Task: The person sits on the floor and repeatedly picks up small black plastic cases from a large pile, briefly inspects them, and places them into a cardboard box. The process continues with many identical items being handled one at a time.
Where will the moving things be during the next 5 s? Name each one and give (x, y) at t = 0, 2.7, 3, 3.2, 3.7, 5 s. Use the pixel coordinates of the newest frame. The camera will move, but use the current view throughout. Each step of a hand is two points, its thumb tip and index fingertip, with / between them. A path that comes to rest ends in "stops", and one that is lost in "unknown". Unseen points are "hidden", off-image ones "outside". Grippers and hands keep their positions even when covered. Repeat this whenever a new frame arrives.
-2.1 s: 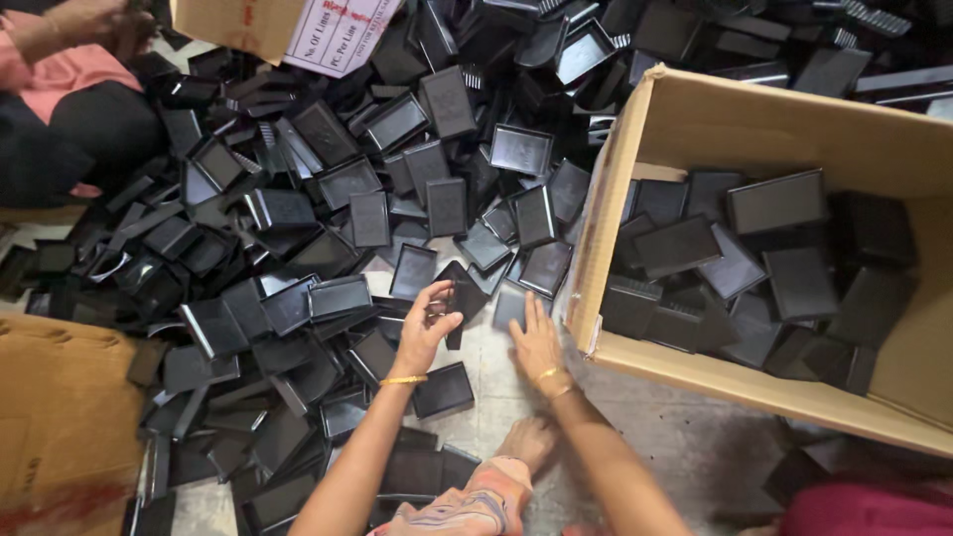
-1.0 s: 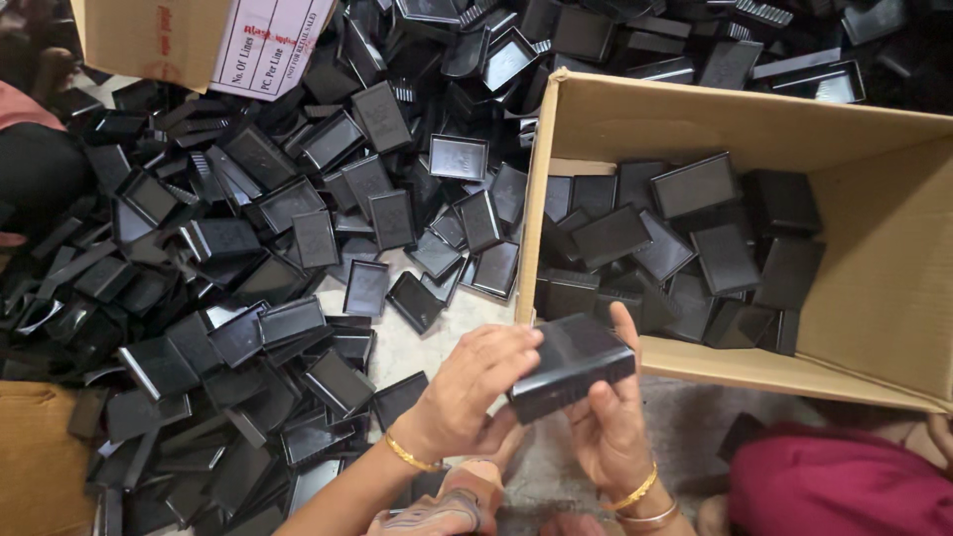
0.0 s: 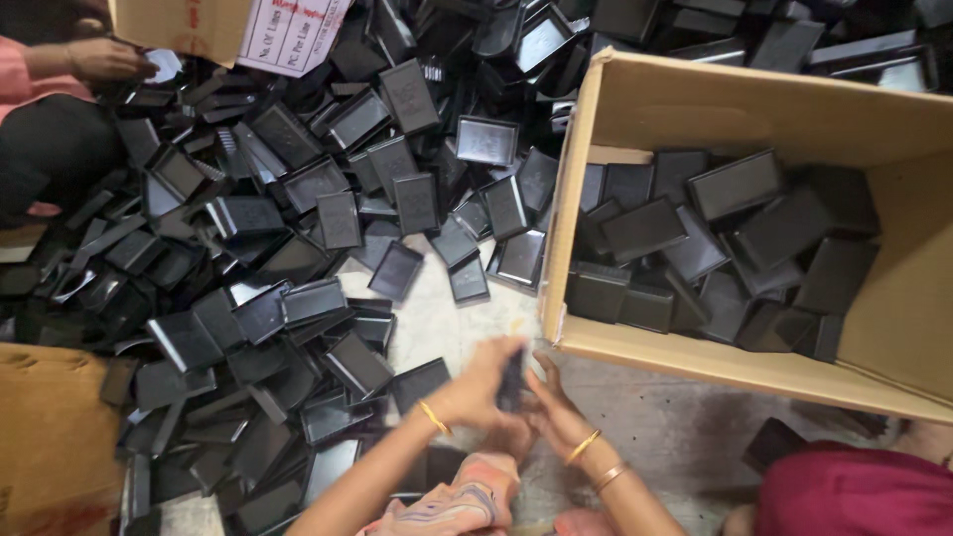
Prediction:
black plastic case lid: hidden hidden (427, 317) (460, 351) (537, 350) (706, 183)
right hand: (531, 376)/(533, 354) (537, 339)/(577, 292) (572, 404)/(632, 300) (517, 419)/(559, 304) (589, 386)/(605, 299) (485, 368)/(477, 315)

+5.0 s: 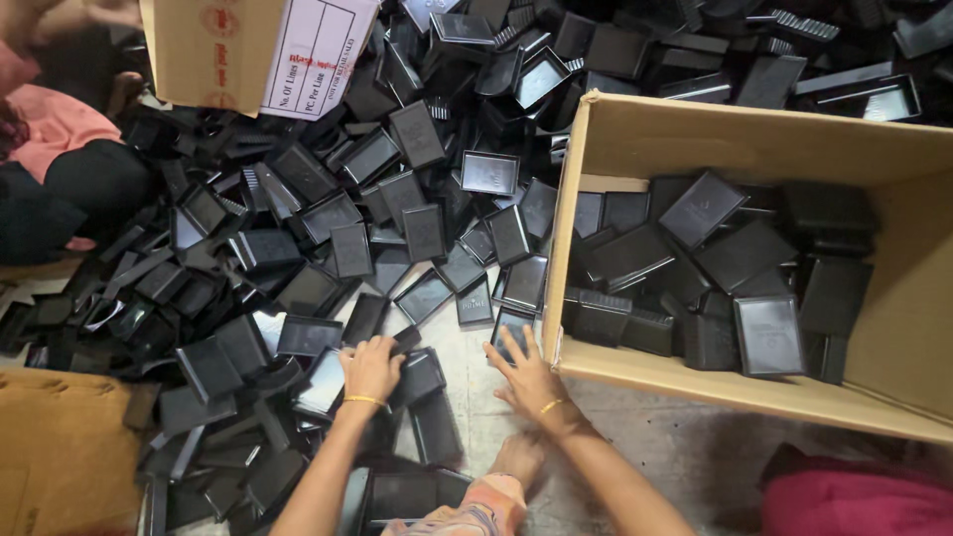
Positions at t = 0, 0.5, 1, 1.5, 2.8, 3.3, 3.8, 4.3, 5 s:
black plastic case lid: hidden (481, 383) (495, 365) (471, 413) hidden (740, 245) stops
black plastic case base: (514, 332) (573, 393) (567, 399) (498, 423) hidden hidden hidden hidden hidden
black plastic case lid: hidden hidden hidden hidden hidden hidden (389, 309) (503, 394) (509, 393)
black plastic case base: (435, 429) (435, 429) (435, 429) (435, 429) (435, 429) (427, 433) (525, 383) (511, 409) (510, 414)
black plastic case base: hidden hidden hidden hidden hidden (431, 296) (435, 315) stops
left hand: (405, 354)/(396, 340) (440, 344)/(440, 326) (499, 384)/(507, 345) (445, 463)/(463, 403) (441, 322)/(438, 289) (445, 336)/(435, 307) (401, 326)/(386, 275) (490, 443)/(482, 389) (488, 421)/(490, 376)
right hand: (493, 392)/(484, 340) (563, 408)/(583, 375) (562, 424)/(599, 374) (503, 474)/(541, 379) (675, 319)/(725, 278) (439, 484)/(433, 430) (528, 415)/(527, 362) (517, 442)/(544, 354) (540, 427)/(544, 366)

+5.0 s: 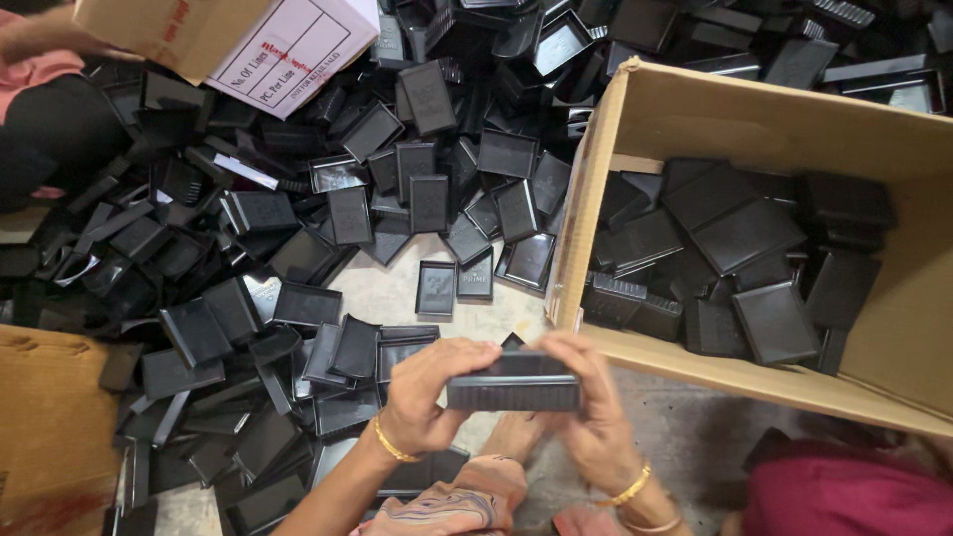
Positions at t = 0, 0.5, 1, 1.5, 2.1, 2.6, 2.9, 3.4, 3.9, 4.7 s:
black plastic case lid: hidden hidden hidden (475, 324) (512, 365) (504, 369) (498, 384) (516, 381) (581, 312) (691, 197)
black plastic case base: hidden (518, 363) (543, 356) (555, 373) (531, 379) (522, 381) (506, 399) (516, 396) hidden hidden
black plastic case lid: hidden hidden (454, 377) (454, 377) (454, 377) (454, 377) (454, 377) (454, 377) (454, 377) (485, 361)
black plastic case base: hidden hidden (502, 358) (502, 358) (502, 358) (502, 358) (502, 358) (502, 358) (502, 358) (503, 378)
left hand: (492, 398)/(498, 353) (431, 337)/(420, 315) (431, 308)/(433, 295) (479, 329)/(471, 311) (518, 398)/(526, 351) (506, 407)/(520, 363) (499, 416)/(524, 368) (491, 413)/(492, 358) (455, 324)/(442, 285) (480, 385)/(470, 345)
right hand: (543, 406)/(551, 345) (543, 403)/(542, 386) (549, 383)/(571, 340) (549, 383)/(575, 347) (543, 395)/(554, 343) (533, 403)/(556, 343) (530, 405)/(550, 348) (564, 404)/(567, 372) (724, 293)/(837, 265) (523, 399)/(548, 333)

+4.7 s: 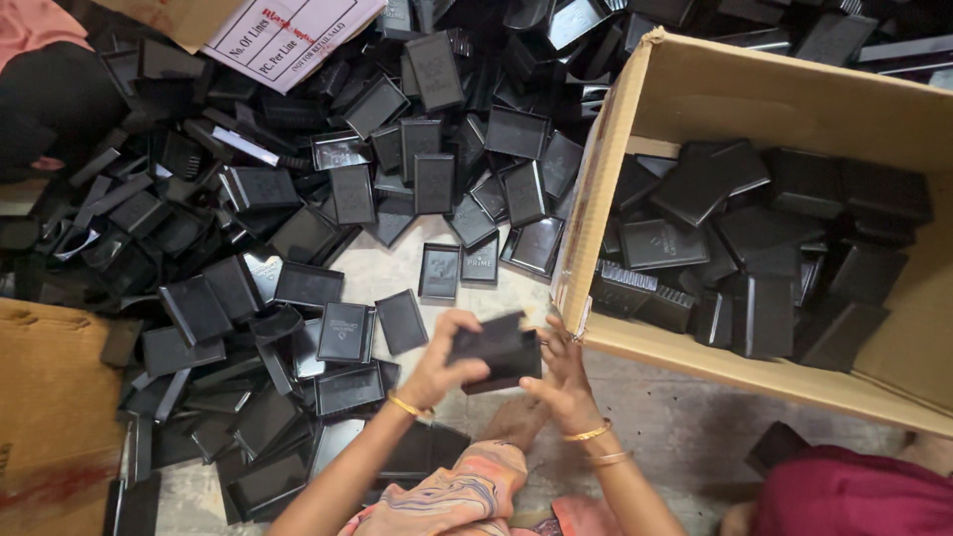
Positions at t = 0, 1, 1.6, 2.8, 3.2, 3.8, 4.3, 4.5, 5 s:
black plastic case lid: (488, 347) (700, 334) (753, 245) (753, 245) (753, 245) (753, 245) hidden hidden hidden
black plastic case base: (506, 365) (702, 352) hidden hidden hidden hidden hidden hidden hidden
black plastic case lid: (401, 322) (401, 322) (401, 327) (491, 354) (487, 355) (488, 368) hidden hidden hidden
black plastic case base: (439, 271) (439, 271) (464, 309) (506, 362) (502, 362) (493, 385) hidden hidden hidden
left hand: (482, 370)/(473, 330) (438, 339)/(432, 293) (466, 337)/(456, 334) (466, 401)/(478, 347) (463, 406)/(475, 354) (479, 396)/(481, 349) (304, 379)/(238, 364) (398, 404)/(345, 366) (453, 284)/(440, 271)
right hand: (525, 385)/(553, 320) (683, 321)/(681, 303) (514, 376)/(534, 336) (535, 380)/(549, 313) (518, 392)/(548, 316) (537, 380)/(528, 337) (521, 403)/(511, 377) (461, 416)/(447, 379) (502, 361)/(505, 329)

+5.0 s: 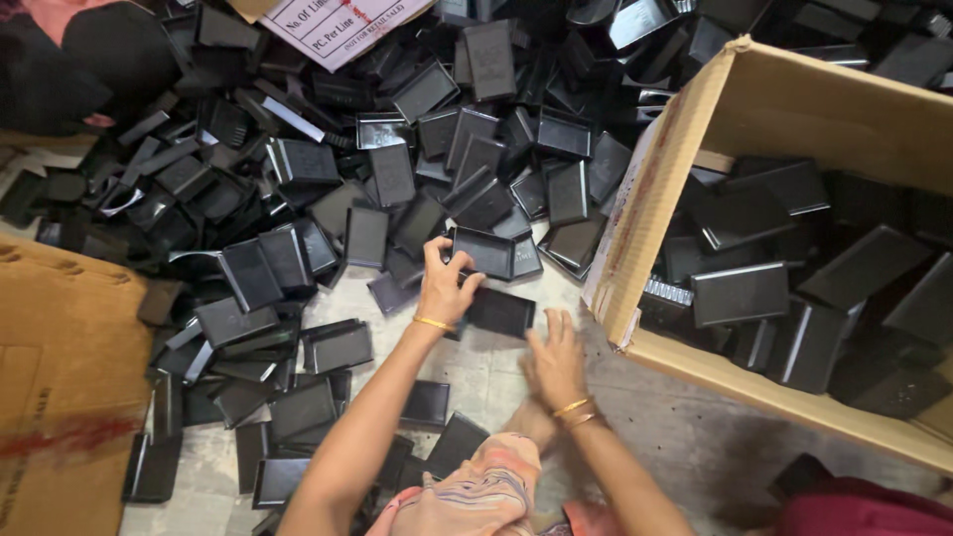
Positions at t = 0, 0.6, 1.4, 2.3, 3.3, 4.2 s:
black plastic case lid: hidden (449, 305) (513, 354) (553, 353) (920, 308) (920, 308)
black plastic case base: (500, 311) (502, 316) (538, 355) (566, 372) hidden hidden
black plastic case lid: hidden hidden (472, 304) (472, 304) (470, 299) (510, 351)
black plastic case base: hidden (536, 287) (536, 287) (536, 287) (525, 306) (527, 361)
left hand: (480, 277)/(468, 263) (465, 338)/(437, 297) (518, 387)/(529, 312) (522, 398)/(533, 351) (467, 325)/(468, 292) (487, 400)/(512, 344)
right hand: (521, 359)/(528, 328) (497, 347)/(507, 333) (535, 396)/(555, 320) (615, 377)/(621, 310) (544, 314)/(541, 307) (540, 396)/(578, 317)

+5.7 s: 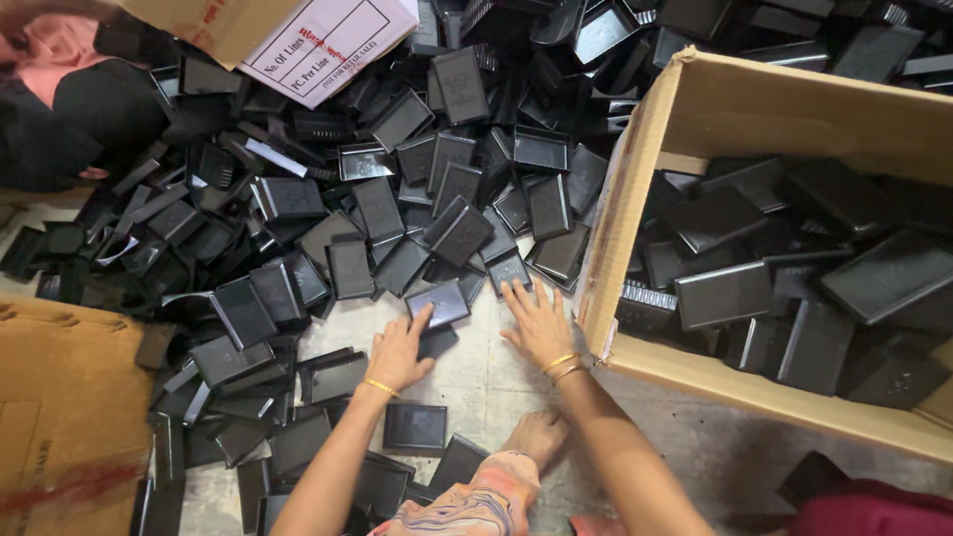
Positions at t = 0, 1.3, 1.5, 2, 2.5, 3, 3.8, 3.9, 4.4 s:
black plastic case lid: (438, 305) (499, 360) (502, 355) (522, 355) (671, 285) (865, 193) stops
black plastic case base: (509, 275) (520, 364) (522, 359) (530, 372) hidden hidden hidden hidden hidden
black plastic case lid: (435, 341) (435, 341) (435, 341) (435, 341) (435, 341) (453, 336) (496, 369) (492, 367) (474, 370)
black plastic case base: (560, 253) (560, 253) (560, 253) (560, 253) (560, 253) (560, 253) (533, 364) (528, 364) (514, 368)
left hand: (433, 363)/(431, 301) (495, 414)/(488, 355) (502, 414)/(496, 355) (508, 404)/(498, 345) (467, 324)/(452, 282) (467, 359)/(450, 309) (519, 397)/(521, 341) (516, 395)/(517, 340) (505, 408)/(509, 345)
right hand: (494, 327)/(496, 269) (518, 411)/(544, 310) (520, 410)/(555, 307) (537, 392)/(576, 300) (757, 308)/(879, 301) (520, 327)/(539, 272) (525, 396)/(544, 328) (523, 400)/(543, 325) (511, 411)/(539, 321)

